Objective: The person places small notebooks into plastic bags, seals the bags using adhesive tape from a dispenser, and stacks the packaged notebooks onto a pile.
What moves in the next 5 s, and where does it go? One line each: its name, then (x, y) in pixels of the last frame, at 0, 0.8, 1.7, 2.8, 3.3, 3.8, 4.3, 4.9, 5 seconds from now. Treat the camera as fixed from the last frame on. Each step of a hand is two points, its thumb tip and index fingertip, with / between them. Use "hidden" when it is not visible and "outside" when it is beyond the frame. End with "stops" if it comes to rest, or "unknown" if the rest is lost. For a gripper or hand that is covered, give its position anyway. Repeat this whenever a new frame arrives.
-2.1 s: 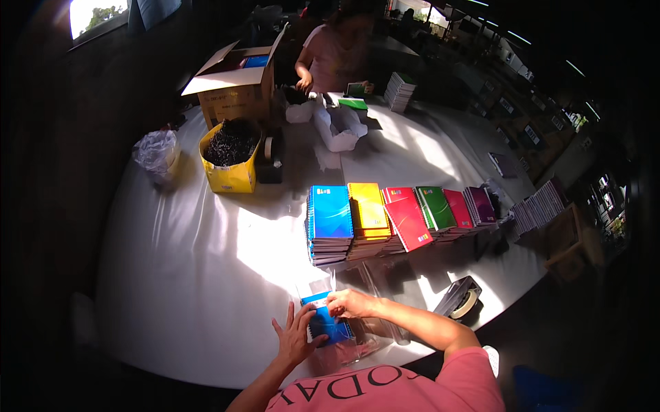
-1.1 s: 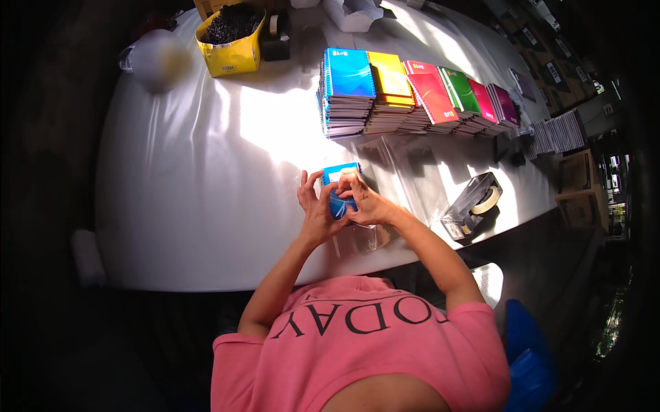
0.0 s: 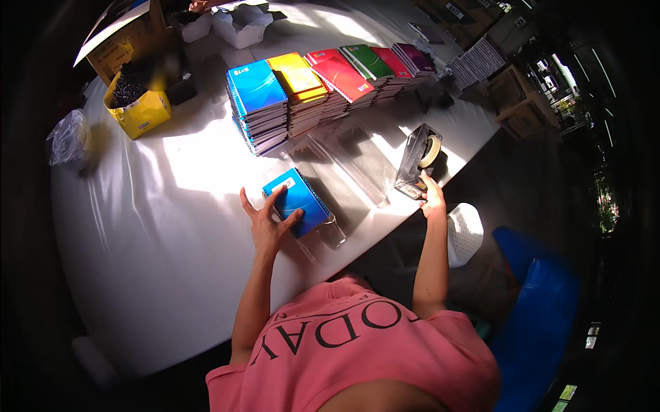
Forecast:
plastic-wrapped notebook bundle: (297, 203) (295, 203) (312, 212) (312, 216) (314, 215) (319, 213) (315, 212) stops
left hand: (301, 214)/(281, 189) (301, 214)/(281, 187) (341, 249)/(276, 221) (295, 214)/(295, 182) (307, 240)/(309, 206) (294, 258)/(315, 212) (284, 262)/(319, 220) (284, 259)/(315, 218) (298, 245)/(316, 218)
right hand: (423, 171)/(418, 176) (303, 202)/(295, 163) (316, 232)/(322, 180) (334, 230)/(318, 217) (332, 234)/(318, 221) (430, 175)/(420, 177) (390, 186)/(389, 166) (323, 202)/(314, 139) (350, 210)/(326, 162)

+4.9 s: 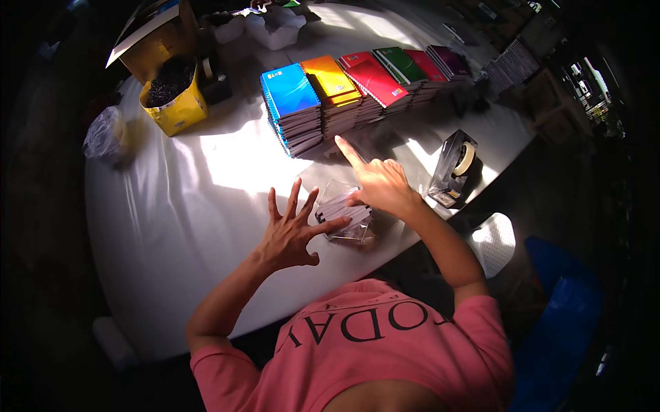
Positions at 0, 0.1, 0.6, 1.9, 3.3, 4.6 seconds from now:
left hand: (313, 259)/(346, 222) (327, 247)/(347, 222) (337, 215)/(313, 193) (340, 232)/(350, 224) (349, 250)/(350, 220) (333, 253)/(316, 225)
right hand: (354, 206)/(348, 144) (380, 216)/(359, 167) (345, 213)/(344, 187) (459, 175)/(449, 178) (350, 223)/(355, 230) (378, 242)/(386, 205)

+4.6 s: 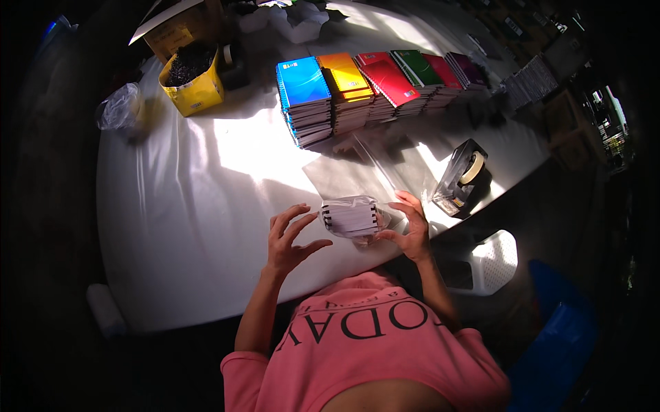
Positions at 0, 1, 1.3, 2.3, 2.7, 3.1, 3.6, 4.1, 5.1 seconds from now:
plastic-wrapped notebook bundle: (351, 217) (348, 205) (351, 207) (350, 205) (347, 206) (349, 206) (349, 204) (349, 202) (343, 210)
left hand: (329, 246)/(314, 214) (320, 233)/(349, 208) (315, 235)/(350, 209) (311, 236)/(359, 214) (306, 235)/(356, 214) (307, 237)/(357, 216) (346, 235)/(357, 215) (351, 194)/(334, 167) (336, 221)/(344, 189)
right hand: (374, 240)/(387, 204) (371, 199)/(362, 188) (413, 144)/(409, 139) (461, 202)/(458, 204) (453, 214)/(454, 211) (362, 199)/(353, 151) (366, 211)/(366, 195) (343, 209)/(362, 156) (363, 206)/(352, 199)

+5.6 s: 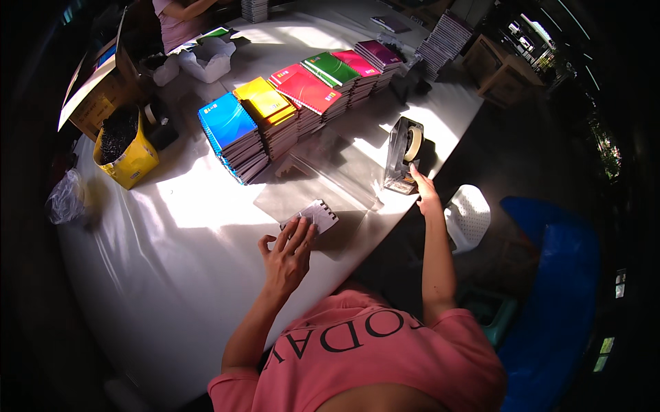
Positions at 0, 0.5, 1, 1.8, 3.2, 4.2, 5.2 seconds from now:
plastic-wrapped notebook bundle: (311, 221) (315, 221) (316, 222) (315, 223) (440, 142) (437, 116) (437, 116)
blue spiral notebooks: (227, 121) (227, 121) (227, 121) (227, 121) (227, 121) (216, 113) (287, 162)
left hand: (307, 241)/(313, 227) (308, 243)/(316, 229) (310, 240)/(317, 227) (310, 247)/(310, 228) (344, 221)/(321, 186) (219, 123)/(197, 128) (282, 165)/(285, 159)
right hand: (411, 166)/(409, 174) (414, 182)/(407, 184) (419, 185)/(412, 186) (340, 225)/(332, 234) (456, 150)/(456, 131) (325, 116)/(298, 92) (350, 90)/(332, 73)

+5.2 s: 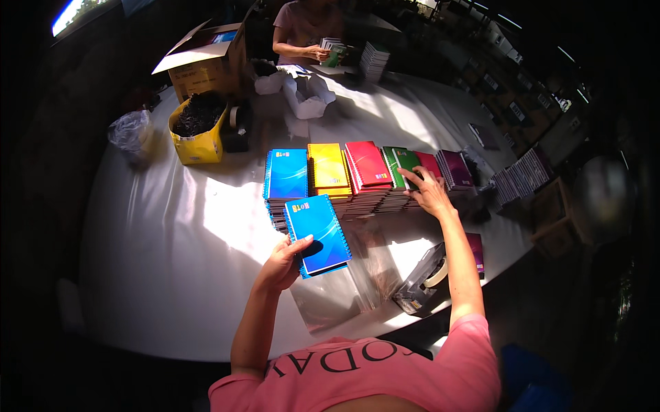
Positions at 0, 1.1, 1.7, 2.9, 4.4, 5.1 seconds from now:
blue spiral notebooks: (317, 235) (339, 235) hidden hidden hidden hidden
green spiral notebooks: (403, 166) (388, 173) (352, 241) (362, 244) (307, 242) (308, 256)
magenta spiral notebooks: (430, 165) (430, 165) (430, 165) (419, 248) (340, 260) (310, 269)
red spiral notebooks: (368, 165) (368, 165) (368, 165) (368, 165) (357, 205) (337, 288)
left hand: (310, 237)/(316, 231) (331, 233)/(338, 228) (354, 251)/(353, 239) (331, 225)/(369, 244) (297, 241)/(335, 245) (326, 297)/(336, 282)
right hand: (409, 193)/(400, 170) (406, 210)/(405, 197) (389, 265)/(381, 233) (433, 229)/(421, 228) (402, 187)/(395, 177) (456, 198)/(454, 175)

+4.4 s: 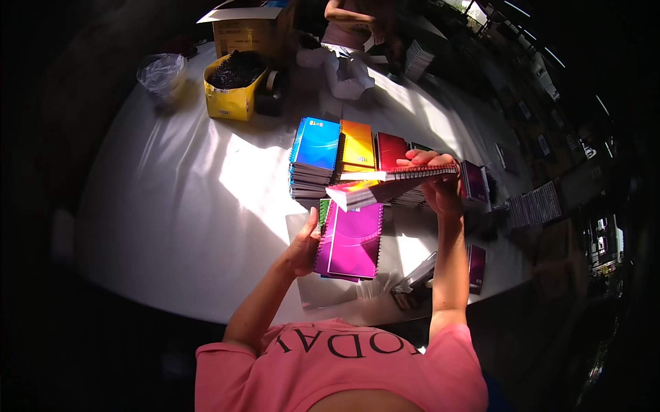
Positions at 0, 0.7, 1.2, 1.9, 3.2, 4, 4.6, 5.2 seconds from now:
green spiral notebooks: (324, 213) (319, 229) (317, 239) (314, 237) hidden hidden hidden hidden
magenta spiral notebooks: (351, 240) (315, 243) (315, 243) (314, 244) hidden hidden hidden hidden
red spiral notebooks: (387, 184) (346, 267) (348, 264) (357, 261) (320, 325) hidden hidden hidden
purple spiral notebooks: (474, 181) (481, 182) (482, 181) (486, 188) (339, 298) (348, 264) (347, 263) (342, 258)
left hand: (315, 210)/(349, 224) (330, 273)/(341, 261) (334, 269)/(341, 260) (344, 264)/(346, 253) (317, 264)/(319, 252) (336, 302)/(307, 252) (350, 294)/(323, 257) (351, 293)/(316, 250)
right hand: (432, 177)/(427, 167) (471, 209)/(474, 186) (485, 195)/(481, 181) (487, 210)/(491, 200) (345, 304)/(349, 289) (340, 301)/(358, 248) (343, 291)/(350, 255) (333, 292)/(340, 258)

